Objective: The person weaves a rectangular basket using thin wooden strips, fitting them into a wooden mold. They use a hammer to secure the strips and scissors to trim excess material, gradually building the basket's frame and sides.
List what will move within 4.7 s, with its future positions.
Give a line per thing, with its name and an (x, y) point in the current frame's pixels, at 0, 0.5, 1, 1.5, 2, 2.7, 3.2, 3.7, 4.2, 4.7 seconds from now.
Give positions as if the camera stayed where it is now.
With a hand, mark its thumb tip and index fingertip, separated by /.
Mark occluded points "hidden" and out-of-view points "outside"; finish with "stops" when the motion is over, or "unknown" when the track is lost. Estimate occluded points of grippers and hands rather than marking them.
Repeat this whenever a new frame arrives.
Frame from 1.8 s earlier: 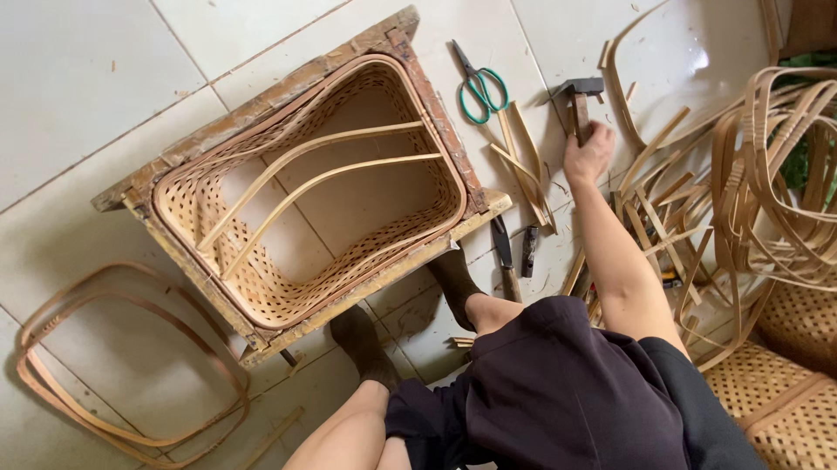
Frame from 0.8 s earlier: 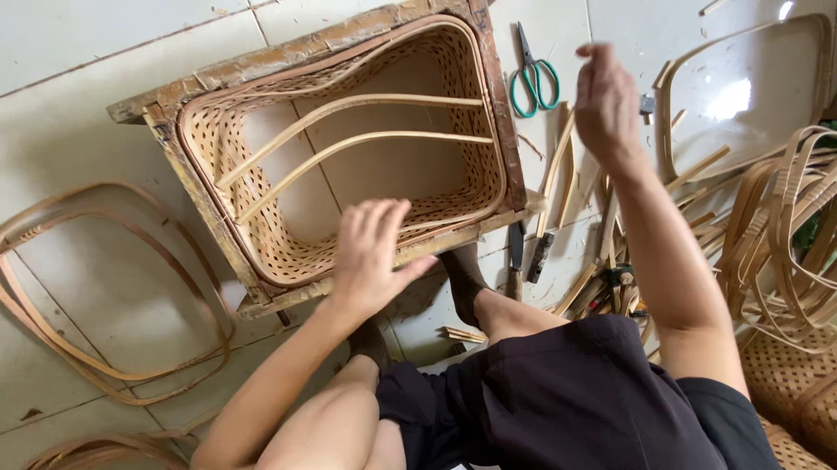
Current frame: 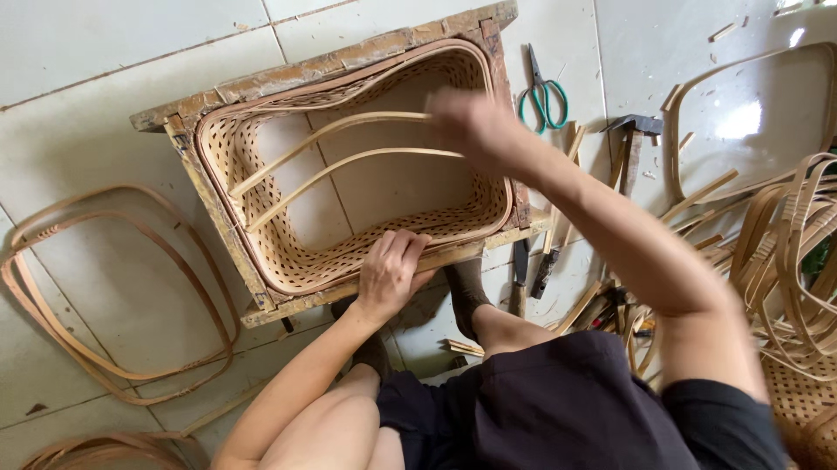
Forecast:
thin bamboo strip: (477, 188) (489, 221) (583, 193) (505, 202) (457, 166) (458, 165) (449, 159) (448, 143) stops
thin bamboo strip: (573, 150) (573, 150) (573, 150) (573, 150) (573, 150) (573, 150) (573, 150) (569, 186) (537, 139) (397, 178)
left hand: (429, 275)/(426, 242) (437, 274)/(425, 236) (432, 246)/(425, 242) (428, 275)/(424, 242) (429, 273)/(422, 246) (368, 76)/(368, 72) (362, 85)/(362, 71) (403, 278)/(385, 246) (400, 280)/(390, 253) (400, 283)/(390, 253)
right hand: (433, 129)/(439, 134) (475, 240)/(481, 227) (493, 234)/(489, 225) (452, 108)/(442, 118) (440, 63)/(431, 74) (430, 88)/(432, 91) (421, 96)/(421, 84) (563, 140)/(577, 140) (568, 16)/(545, 21) (402, 68)/(398, 76)

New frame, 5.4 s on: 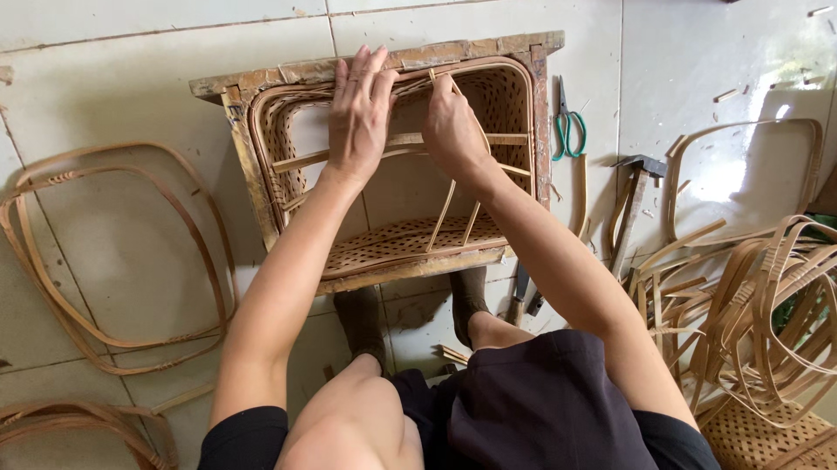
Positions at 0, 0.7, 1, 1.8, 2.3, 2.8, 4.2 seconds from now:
thin bamboo strip: (579, 196) (579, 196) (579, 196) (579, 196) (579, 196) (579, 196) (587, 221)
left hand: (382, 89)/(387, 70) (383, 88)/(393, 72) (379, 85)/(388, 70) (393, 76)/(392, 74) (348, 101)/(347, 86) (345, 97)/(346, 87) (348, 107)/(348, 99)
right hand: (443, 113)/(443, 98) (441, 109)/(436, 101) (439, 106)/(437, 100) (434, 110)/(426, 101) (378, 95)/(365, 45) (374, 101)/(364, 54) (581, 177)/(592, 175)

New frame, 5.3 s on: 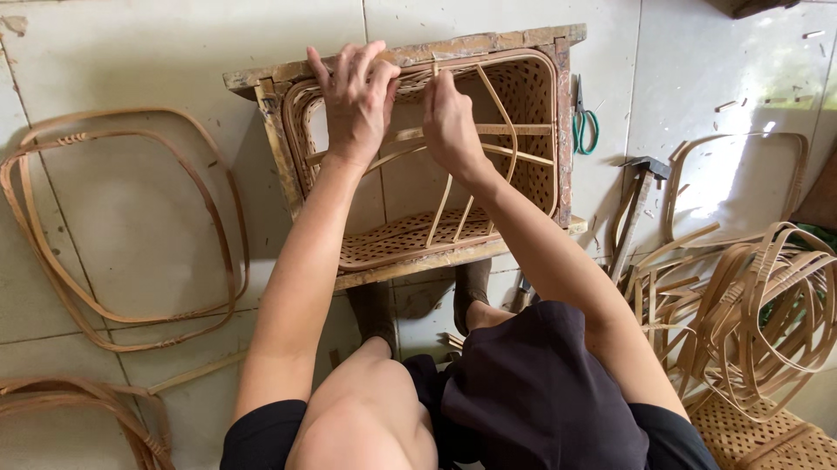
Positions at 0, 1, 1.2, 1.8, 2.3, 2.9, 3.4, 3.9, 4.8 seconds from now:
thin bamboo strip: (450, 172) (452, 153) stops
thin bamboo strip: hidden hidden hidden (623, 222) (609, 236) (646, 207) (424, 180) (427, 189) (415, 187)
left hand: (393, 74)/(390, 74) (363, 90)/(361, 91) (356, 95)/(354, 91) (346, 102)/(346, 97) (366, 88)/(359, 83) (386, 88)/(379, 82) (379, 85)/(371, 84) (375, 80)/(369, 82) (365, 82)/(359, 82)
right hand: (431, 81)/(433, 92) (494, 135)/(479, 105) (632, 157)/(634, 160) (631, 196)/(643, 193) (610, 211)/(625, 207) (695, 119)/(680, 121) (406, 91)/(398, 95) (402, 113)/(406, 115) (388, 115)/(394, 108)

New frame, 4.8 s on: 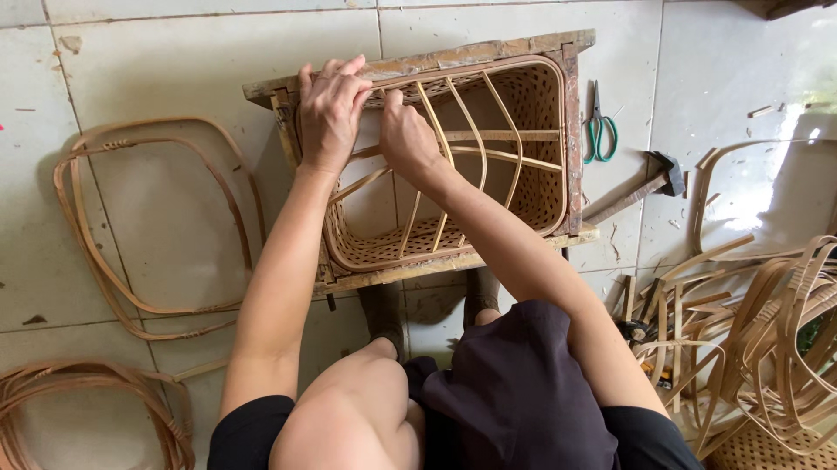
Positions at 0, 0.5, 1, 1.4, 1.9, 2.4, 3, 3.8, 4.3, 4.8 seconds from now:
claw hammer with wooden handle: (634, 197) (634, 197) (641, 199) (654, 219) (398, 126) (435, 100) (594, 98) (608, 198) (584, 259) (499, 283)
thin bamboo strip: (418, 189) (418, 191) (412, 167) stops
left hand: (369, 86)/(363, 86) (368, 84)/(371, 86) (311, 116)/(303, 93) (312, 170)/(271, 160) (331, 234)/(308, 194) (352, 110)/(362, 82) (365, 78)/(377, 77) (351, 109)/(355, 82) (338, 249)/(320, 229) (332, 248)/(321, 230)
right hand: (393, 119)/(398, 112) (387, 115)/(390, 105) (619, 185)/(675, 177) (644, 204)/(668, 197) (416, 152)/(401, 106) (454, 128)/(448, 83) (600, 134)/(615, 95) (608, 229)/(627, 196) (587, 291)/(601, 263) (523, 305)/(509, 275)

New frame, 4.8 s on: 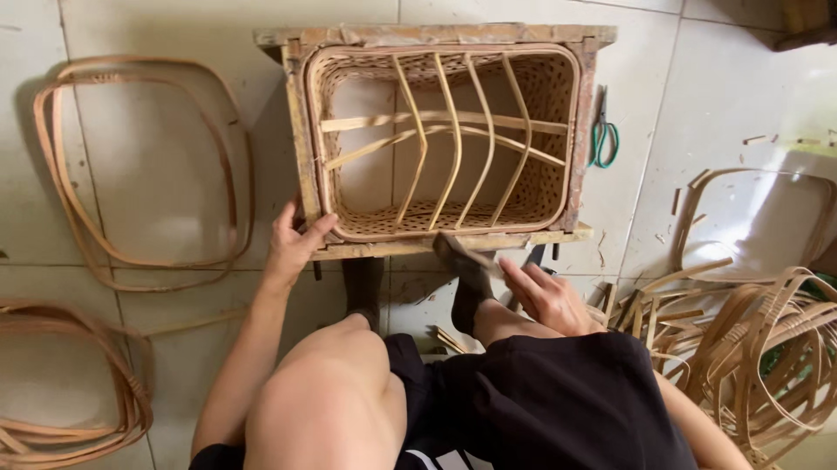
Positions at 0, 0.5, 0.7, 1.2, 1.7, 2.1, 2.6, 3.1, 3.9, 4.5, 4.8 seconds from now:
claw hammer with wooden handle: (497, 273) (421, 270) (390, 253) (359, 137) (483, 69) (648, 113) (634, 181) (619, 170) (628, 189) (581, 103) (605, 156)
wooden mold with woven basket: (441, 144) (441, 144) (441, 144) (441, 144) (441, 144) (440, 160) (444, 153) (448, 143) (447, 158) (450, 152) (450, 150)
left hand: (333, 223)/(323, 204) (283, 204)/(312, 188) (272, 204)/(308, 186) (331, 216)/(308, 187) (342, 176)/(292, 111) (377, 71)/(376, 37) (379, 78)/(382, 29) (375, 91)/(375, 55) (376, 86)/(377, 52) (368, 69)/(399, 69) (370, 65)/(400, 64)
right hand: (519, 296)/(509, 264) (456, 273)/(415, 251) (434, 260)/(390, 240) (393, 147)/(356, 121) (504, 103)/(502, 54) (627, 142)/(648, 117) (616, 192)/(645, 178) (604, 186)/(630, 171) (609, 197)/(637, 186) (589, 135)/(602, 100) (604, 184)/(626, 149)

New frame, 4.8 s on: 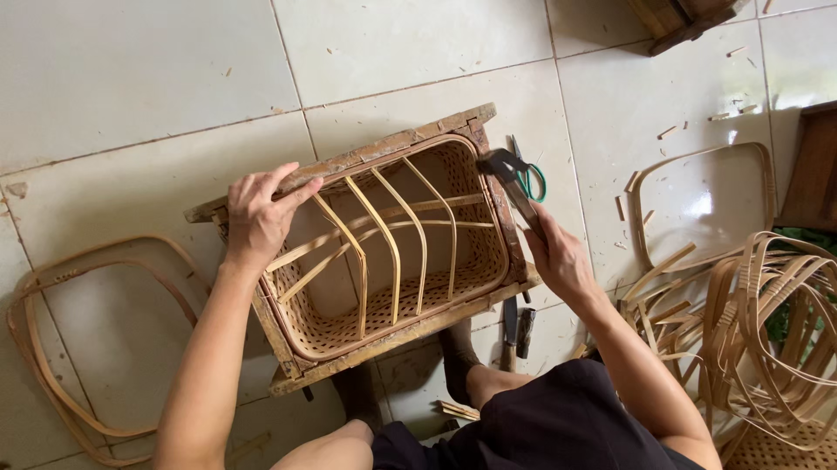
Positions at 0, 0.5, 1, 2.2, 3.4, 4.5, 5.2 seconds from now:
claw hammer with wooden handle: (523, 206) (579, 266) (566, 280) (559, 277) outside (780, 126) (483, 270)
wooden mold with woven basket: (379, 251) (379, 243) (222, 79) (209, 34) outside stops
green-handled scissors: (527, 175) (527, 175) (527, 175) (565, 180) (643, 236) stops
thin bamboo strip: (454, 219) (454, 219) (305, 48) hidden hidden hidden hidden
thin bamboo strip: (422, 232) (422, 232) (265, 53) hidden hidden hidden hidden
thin bamboo strip: (394, 245) (394, 245) (227, 61) hidden hidden hidden hidden
thin bamboo strip: (362, 255) (362, 255) (186, 66) hidden hidden hidden hidden
wooden mold with densely braced basket: (687, 18) (687, 18) (687, 18) hidden outside (692, 57) (563, 78)
left hand: (292, 193)/(317, 185) (446, 308)/(493, 289) (297, 153)/(335, 140) (230, 117)/(199, 107) (399, 217)/(410, 193) (525, 175)/(558, 146) (504, 201)/(514, 158)
right hand: (530, 232)/(535, 199) (569, 299)/(577, 285) (557, 303)/(557, 302) (571, 193)/(574, 170) (711, 34)/(701, 48) (705, 188)/(711, 186) (515, 348)/(515, 330)

